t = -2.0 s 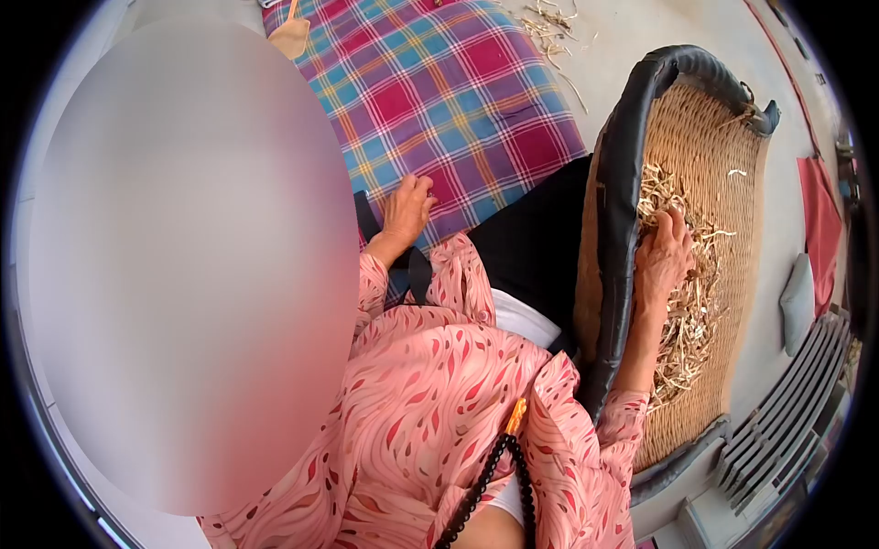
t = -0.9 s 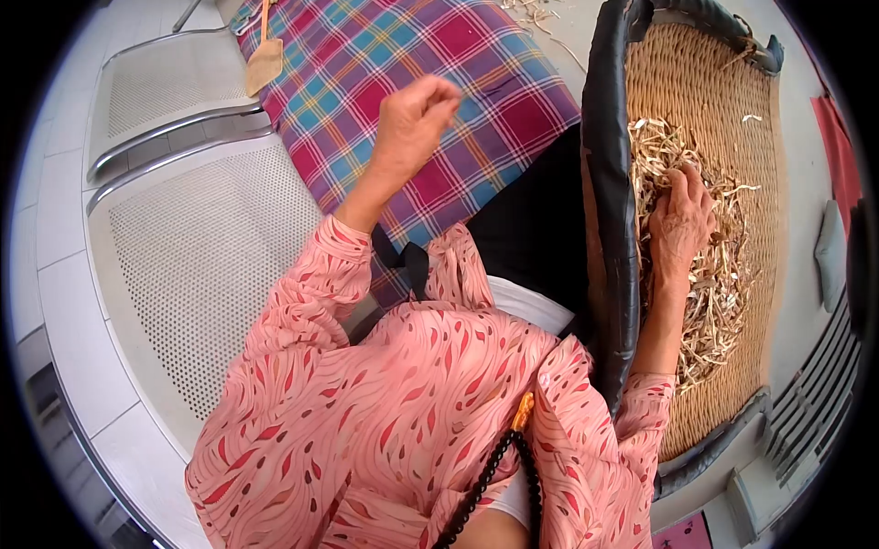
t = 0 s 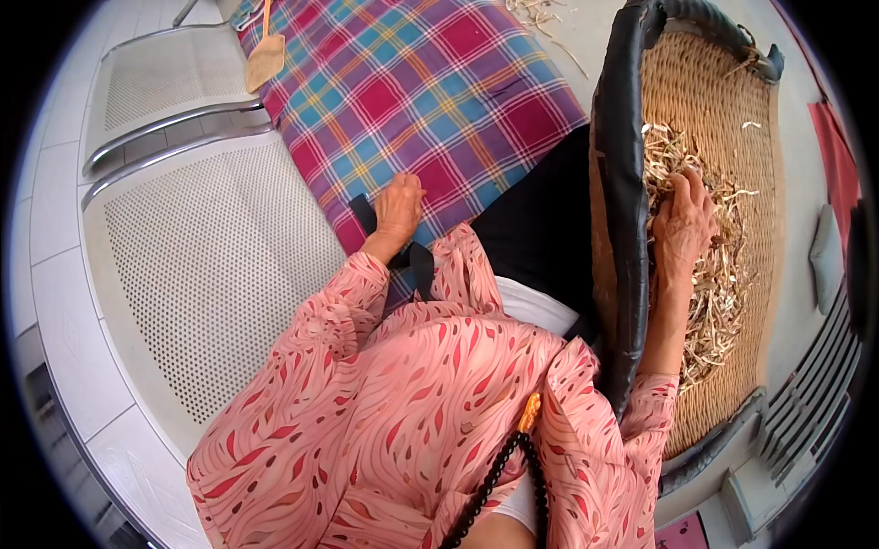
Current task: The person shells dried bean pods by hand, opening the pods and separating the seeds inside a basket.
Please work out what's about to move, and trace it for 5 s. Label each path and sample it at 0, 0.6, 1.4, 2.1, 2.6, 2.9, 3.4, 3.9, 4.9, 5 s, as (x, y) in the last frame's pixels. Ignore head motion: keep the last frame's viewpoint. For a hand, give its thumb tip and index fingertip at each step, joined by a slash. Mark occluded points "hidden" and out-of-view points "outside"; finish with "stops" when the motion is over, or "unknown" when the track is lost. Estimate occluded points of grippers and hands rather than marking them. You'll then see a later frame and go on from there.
woven winnowing basket with black rim: (695, 231) (695, 231) (682, 243) (685, 243) (684, 243) (714, 233) stops
tan dried bean pod: hidden hidden hidden hidden hidden (761, 205) (780, 231) (772, 211) (766, 197) (766, 195)
left hand: (420, 191)/(414, 188) (466, 188)/(465, 185) (644, 269)/(626, 239) (634, 301)/(620, 278) (623, 300)/(615, 281) (671, 279)/(668, 251) (652, 227)/(654, 224) (768, 217)/(759, 215) (761, 189)/(759, 193) (762, 185)/(760, 191)

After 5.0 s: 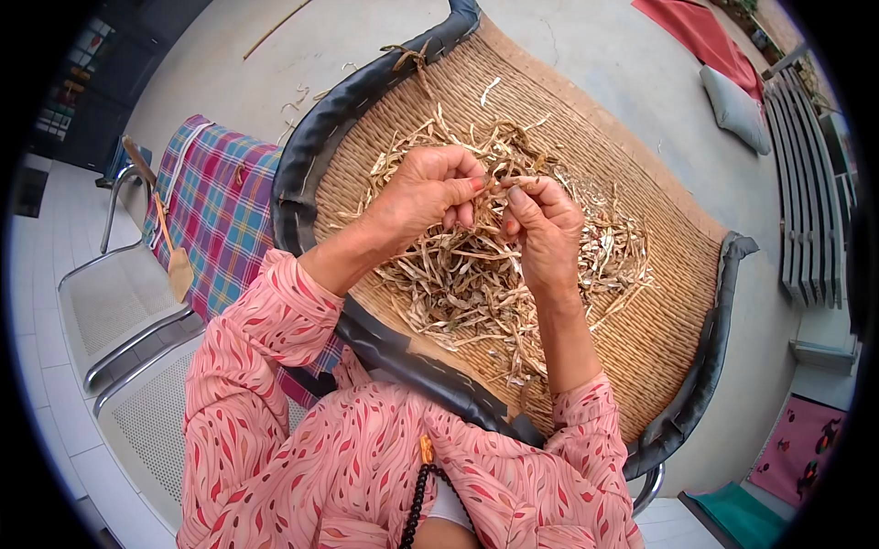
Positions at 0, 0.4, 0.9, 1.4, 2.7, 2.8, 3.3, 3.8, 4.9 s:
tan dried bean pod: (497, 184) (500, 181) (493, 184) (496, 183) (519, 177) (516, 177) (509, 174) hidden hidden
left hand: (481, 182)/(484, 189) (479, 175)/(480, 180) (480, 171)/(479, 175) (487, 176)/(484, 177) (493, 197)/(483, 198) (493, 197)/(483, 199) (493, 197)/(480, 203) (454, 187)/(453, 184) (485, 195)/(481, 205)
right hand: (514, 189)/(508, 185) (517, 184)/(510, 188) (503, 193)/(500, 194) (514, 180)/(500, 177) (520, 180)/(515, 190) (516, 181)/(512, 190) (525, 179)/(508, 181) (592, 167)/(580, 169) (517, 181)/(512, 186)

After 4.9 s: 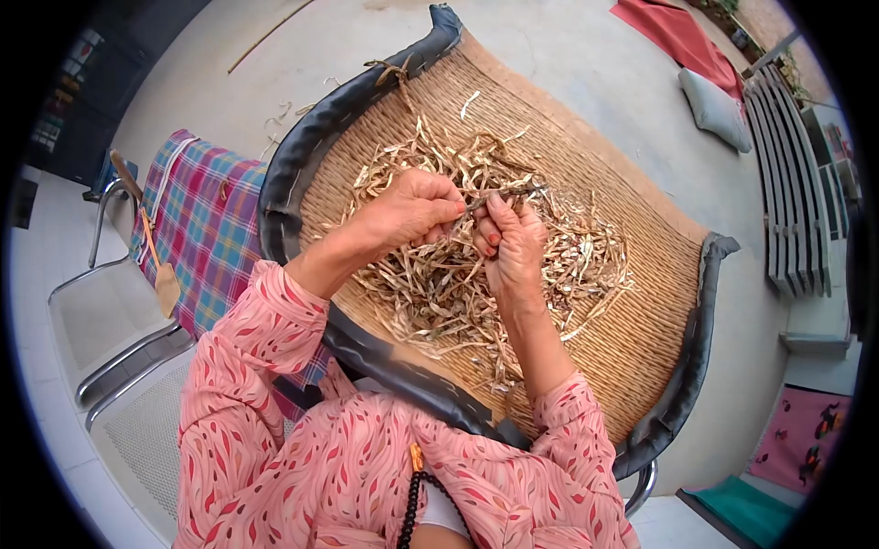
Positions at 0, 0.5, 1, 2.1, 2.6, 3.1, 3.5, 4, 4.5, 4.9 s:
dark dried bean pod: (483, 202) (487, 198) (497, 203) (543, 188) (560, 198) (518, 199) (536, 193) (520, 193) (511, 195) (542, 199)
pale dried bean pod: hidden hidden hidden hidden hidden (478, 196) (484, 207) (480, 208) (473, 228) (501, 205)
left hand: (465, 208)/(461, 217) (468, 211)/(459, 222) (449, 189)/(443, 203) (451, 199)/(451, 198) (445, 192)/(450, 194) (472, 184)/(463, 191) (473, 197)/(474, 201) (476, 211)/(478, 209) (482, 215)/(476, 237) (481, 219)/(482, 220)
right hand: (496, 194)/(491, 198) (475, 207)/(484, 227) (491, 212)/(491, 221) (547, 175)/(534, 172) (559, 177)/(546, 186) (503, 189)/(498, 192) (530, 180)/(515, 182) (505, 189)/(493, 184) (493, 196)/(490, 194) (527, 180)/(529, 190)

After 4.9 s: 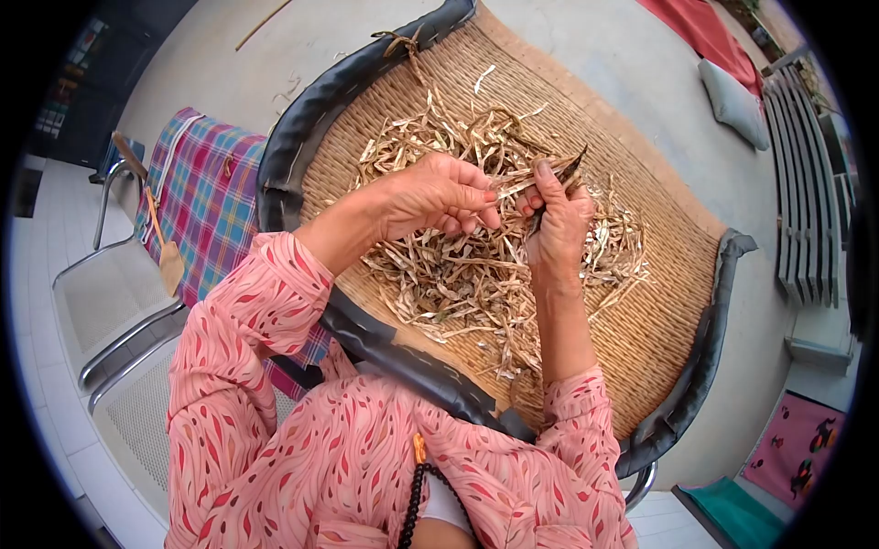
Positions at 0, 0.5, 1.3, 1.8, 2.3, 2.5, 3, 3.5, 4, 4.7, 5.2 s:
dark dried bean pod: (560, 181) (571, 182) (562, 180) (565, 179) (564, 178) (566, 177) (608, 178) (571, 172) (524, 191) (521, 181) (506, 188)
left hand: (494, 199)/(495, 200) (475, 156)/(490, 181) (481, 172)/(485, 183) (477, 178)/(484, 192) (479, 190)/(483, 192) (475, 192)/(486, 189) (473, 175)/(468, 169) (481, 179)/(483, 176) (488, 166)/(486, 161) (483, 163)/(484, 155) (478, 174)/(475, 162)
right hand: (545, 160)/(547, 170) (559, 160)/(556, 164) (548, 160)/(538, 166) (549, 161)/(536, 167) (549, 161)/(538, 169) (549, 162)/(537, 169) (598, 158)/(592, 166) (547, 164)/(549, 175) (491, 188)/(489, 196) stops

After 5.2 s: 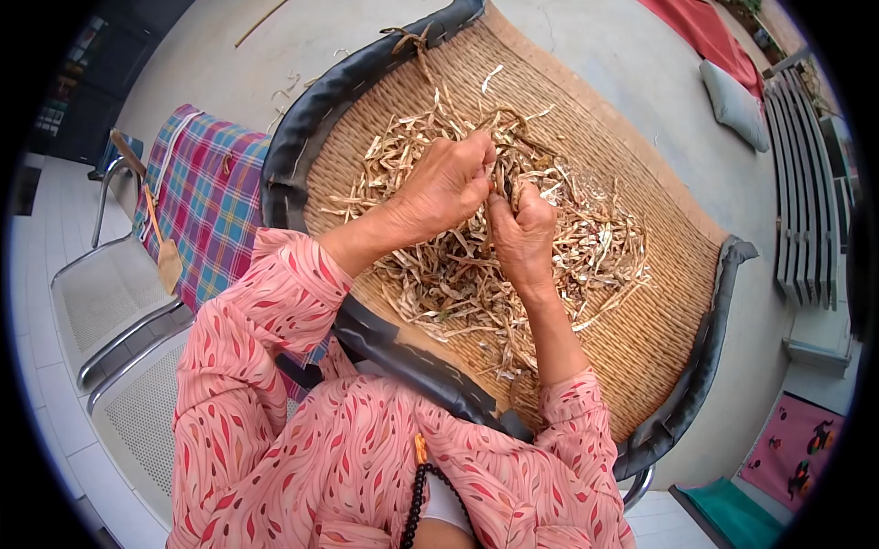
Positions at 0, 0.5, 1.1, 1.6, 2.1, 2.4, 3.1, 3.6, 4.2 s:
dark dried bean pod: (512, 192) (524, 189) (524, 190) (567, 183) (573, 185) (567, 184) (542, 188) (557, 192) (578, 191)
pale dried bean pod: (497, 176) (504, 175) (500, 176) (529, 194) (527, 190) (518, 184) (506, 186) (524, 177) (527, 169)
left hand: (485, 179)/(482, 166) (491, 180)/(497, 167) (491, 180)/(497, 168) (512, 208)/(511, 198) (499, 203)/(499, 196) (496, 182)/(494, 182) (498, 176)/(494, 184) (512, 172)/(503, 182) (510, 181)/(511, 182)
right hand: (496, 195)/(499, 201) (501, 196)/(500, 198) (499, 193)/(494, 202) (541, 171)/(535, 181) (552, 174)/(546, 175) (542, 173)/(535, 170) (510, 187)/(512, 187) (523, 186)/(520, 180) (549, 176)/(550, 166)

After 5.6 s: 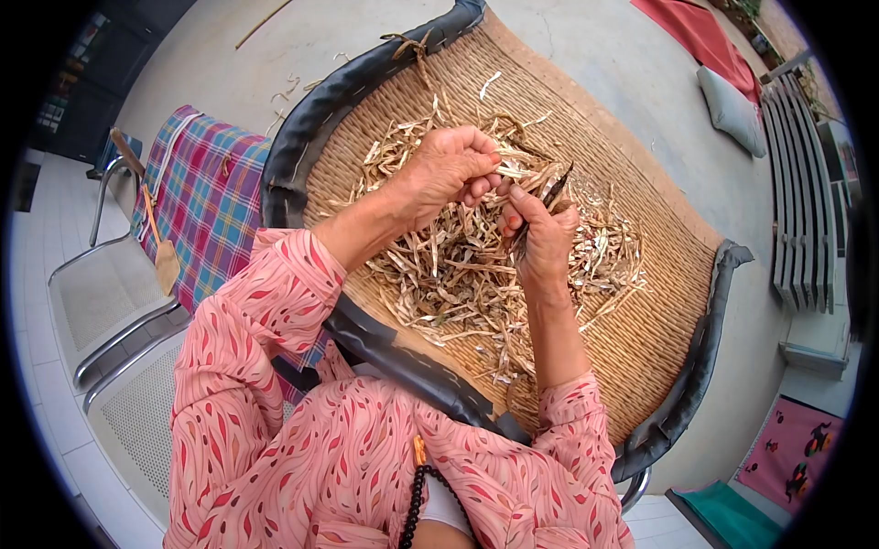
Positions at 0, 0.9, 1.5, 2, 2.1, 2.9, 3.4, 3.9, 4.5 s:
dark dried bean pod: (549, 196) (545, 191) (546, 188) (533, 149) (544, 70) hidden hidden hidden hidden
pale dried bean pod: (519, 174) (511, 176) (519, 178) (501, 145) (487, 80) hidden hidden hidden hidden
thin brown dried bean pod: hidden hidden hidden hidden hidden hidden (512, 186) (481, 187) (582, 131)
left hand: (498, 156)/(496, 159) (498, 177)/(491, 186) (502, 195)/(485, 207) (490, 196)/(482, 195) (477, 137)/(470, 144) (428, 91)/(437, 102) (454, 125)/(460, 124) (490, 166)/(492, 166) (469, 141)/(477, 132)
right hand: (518, 184)/(517, 179) (512, 192)/(517, 181) (515, 180)/(517, 178) (503, 144)/(503, 152) (506, 64)/(507, 70) (467, 183)/(478, 183) (513, 208)/(513, 213) (473, 212)/(478, 215) (568, 145)/(561, 147)

